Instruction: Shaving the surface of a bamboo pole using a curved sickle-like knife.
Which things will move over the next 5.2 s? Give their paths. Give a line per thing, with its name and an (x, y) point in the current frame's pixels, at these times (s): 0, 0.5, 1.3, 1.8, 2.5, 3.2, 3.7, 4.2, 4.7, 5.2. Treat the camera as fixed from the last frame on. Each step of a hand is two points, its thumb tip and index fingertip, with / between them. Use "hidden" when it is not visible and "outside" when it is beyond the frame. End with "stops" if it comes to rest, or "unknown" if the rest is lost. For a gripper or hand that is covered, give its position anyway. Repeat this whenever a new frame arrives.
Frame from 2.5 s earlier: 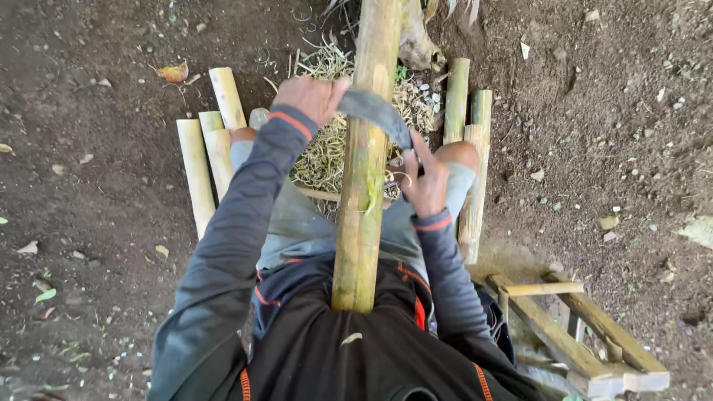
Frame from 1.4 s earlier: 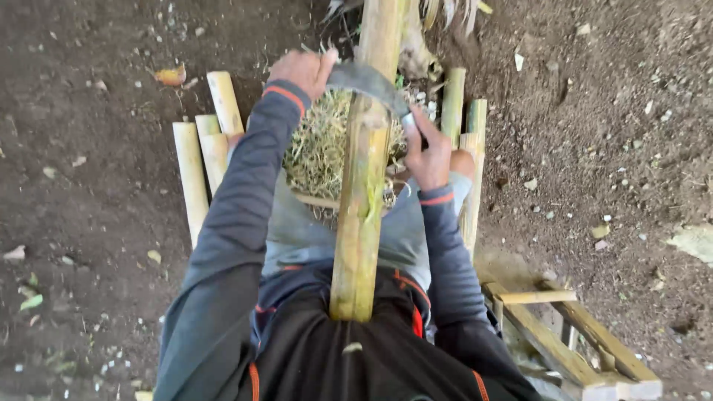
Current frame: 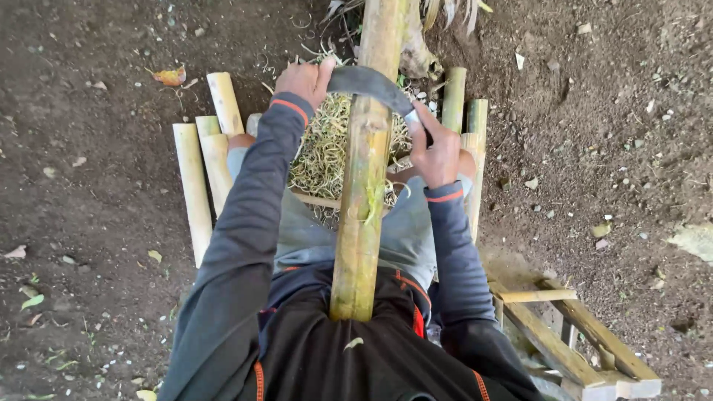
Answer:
curved sickle knife: (383, 88) (380, 104) (382, 129) (381, 117) (377, 116) (382, 87) (382, 80) (387, 78) (384, 90) (385, 81)
left hand: (332, 61)/(316, 85) (329, 78)/(310, 101) (335, 105)/(322, 130) (331, 90)/(315, 116) (324, 88)/(311, 114) (326, 66)/(317, 90) (323, 64)/(311, 89) (327, 76)/(319, 97) (327, 66)/(318, 92) (331, 65)/(318, 91)
right hand: (415, 128)/(418, 108) (407, 144)/(410, 126) (415, 167)/(418, 148) (411, 156)/(417, 135) (412, 152)/(415, 133) (415, 121)/(417, 101) (412, 106)/(416, 90) (421, 119)/(422, 101) (418, 119)/(418, 103) (421, 111)/(420, 94)

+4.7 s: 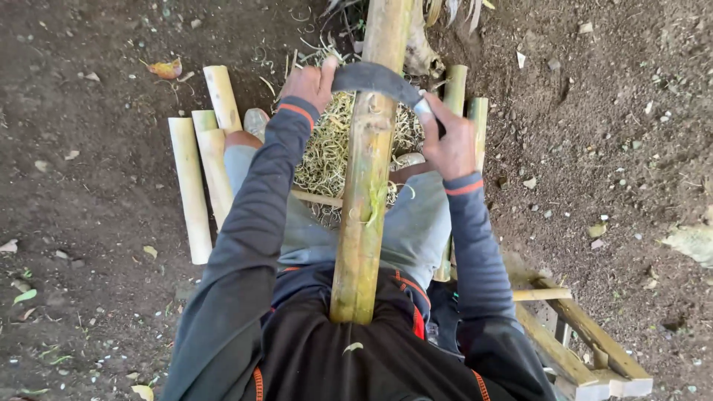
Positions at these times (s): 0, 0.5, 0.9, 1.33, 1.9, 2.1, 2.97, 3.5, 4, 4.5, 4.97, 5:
curved sickle knife: (389, 82) (390, 73) (389, 88) (388, 104) (396, 99) (394, 95) (385, 129) (385, 186) (382, 201) (382, 169) (384, 183) (384, 183)
left hand: (331, 56)/(320, 83) (334, 56)/(321, 82) (333, 73)/(320, 100) (333, 83)/(319, 109) (340, 77)/(325, 99) (341, 67)/(323, 93) (325, 113)/(316, 138) (331, 161)/(324, 166) (344, 161)/(335, 167) (348, 128)/(345, 135) (351, 135)/(345, 141) (350, 139)/(345, 144)
right hand: (424, 112)/(424, 96) (427, 104)/(427, 87) (425, 122)/(426, 105) (424, 140)/(427, 121) (428, 136)/(433, 116) (429, 132)/(433, 113) (423, 161)/(424, 139) (414, 195)/(412, 197) (412, 187)/(416, 184) (406, 156)/(415, 156) (407, 162)/(417, 162) (407, 167)/(416, 166)

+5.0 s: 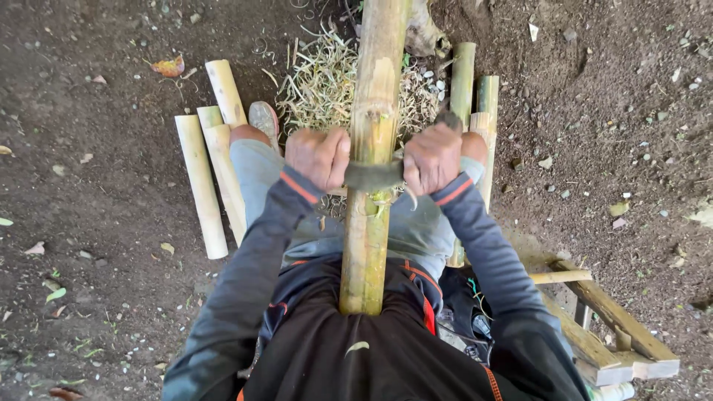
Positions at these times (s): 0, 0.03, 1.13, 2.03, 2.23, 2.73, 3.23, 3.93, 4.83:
curved sickle knife: (382, 176) (382, 177) (376, 128) (370, 122) (370, 125) (363, 163) (369, 123) (361, 126) (363, 122)
left hand: (345, 128)/(340, 134) (344, 133)/(339, 138) (338, 99)/(333, 103) (302, 65)/(309, 89) (294, 71)/(307, 99) (260, 143)/(280, 158) (270, 159)/(283, 174) stops
right hand: (406, 153)/(417, 152) (406, 158)/(416, 156) (404, 113)/(415, 117) (402, 105)/(407, 98) (402, 138)/(417, 106) (409, 132)/(411, 127) (415, 118)/(419, 117) (404, 122)/(414, 117) (404, 123)/(411, 117)

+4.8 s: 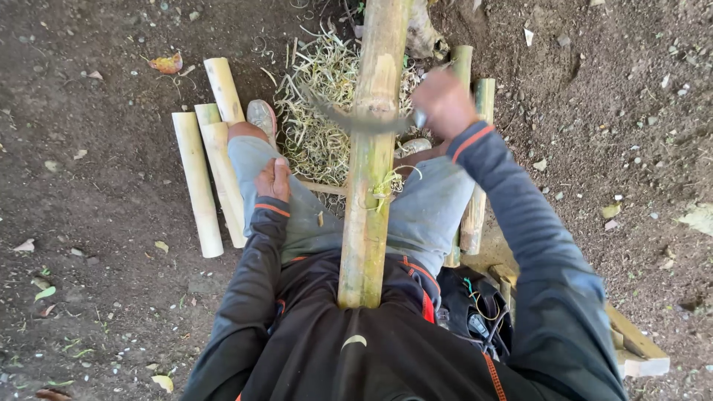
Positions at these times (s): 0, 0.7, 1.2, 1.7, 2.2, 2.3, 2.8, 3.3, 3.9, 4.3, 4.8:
curved sickle knife: (370, 124) (369, 133) (358, 178) (360, 154) (362, 129) (357, 167) (362, 131) (362, 162) (355, 172) (363, 126) (354, 176)
right hand: (411, 126)/(417, 120) (418, 115)/(425, 113) (407, 146)/(412, 139) (412, 132)/(417, 124) (418, 131)/(421, 118) (408, 137)/(414, 128) (419, 127)/(420, 115) (411, 137)/(415, 133) stops

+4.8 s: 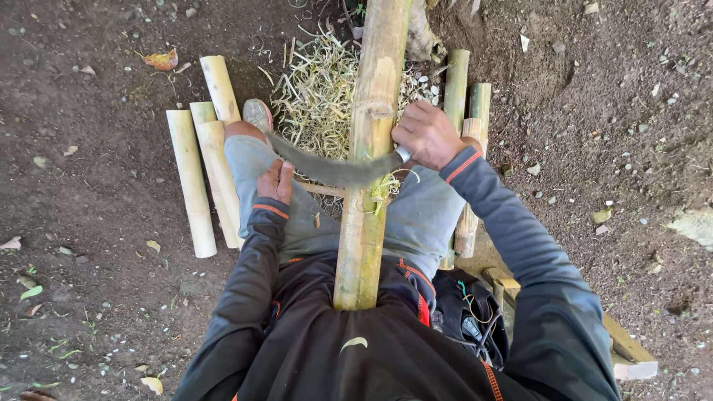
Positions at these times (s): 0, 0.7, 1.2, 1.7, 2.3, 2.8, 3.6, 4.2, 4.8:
curved sickle knife: (353, 174) (368, 140) (399, 90) (445, 66) (415, 111) (414, 111) (411, 110) stops
left hand: (287, 163)/(287, 172) (287, 162)/(286, 172) (363, 139)/(362, 130) (372, 131)/(383, 123) (358, 95)/(353, 95) (369, 104)/(367, 102) (361, 106)/(356, 104) (359, 104)/(353, 104) (358, 109)/(350, 108)
right hand: (406, 134)/(410, 132) (411, 142)/(418, 135) (441, 142)/(412, 154) (470, 137)/(438, 147) (432, 142)/(428, 146) (409, 120)/(423, 93) (404, 120)/(421, 102) (404, 114)/(420, 91) (402, 121)/(418, 102)

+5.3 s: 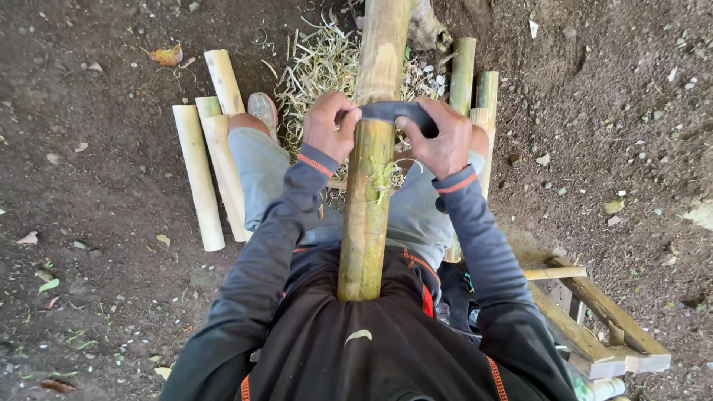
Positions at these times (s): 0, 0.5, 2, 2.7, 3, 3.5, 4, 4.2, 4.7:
curved sickle knife: (403, 111) (406, 115) (397, 86) (460, 26) (437, 45) (433, 50) (429, 62) (431, 43) (423, 68)
left hand: (357, 110)/(347, 113) (359, 114)/(349, 116) (360, 86)/(356, 84) (418, 136)/(397, 126) (404, 69)/(401, 73) (383, 31)/(375, 31) (377, 51)/(372, 51) (384, 37)/(378, 32) (373, 64)/(371, 66)
right hand: (401, 123)/(414, 103) (402, 125)/(416, 105) (383, 100)/(401, 64) (461, 40)/(477, 27) (438, 57)/(456, 41) (425, 56)/(451, 48) (417, 69)/(439, 60) (418, 55)/(442, 47) (413, 77)/(434, 65)

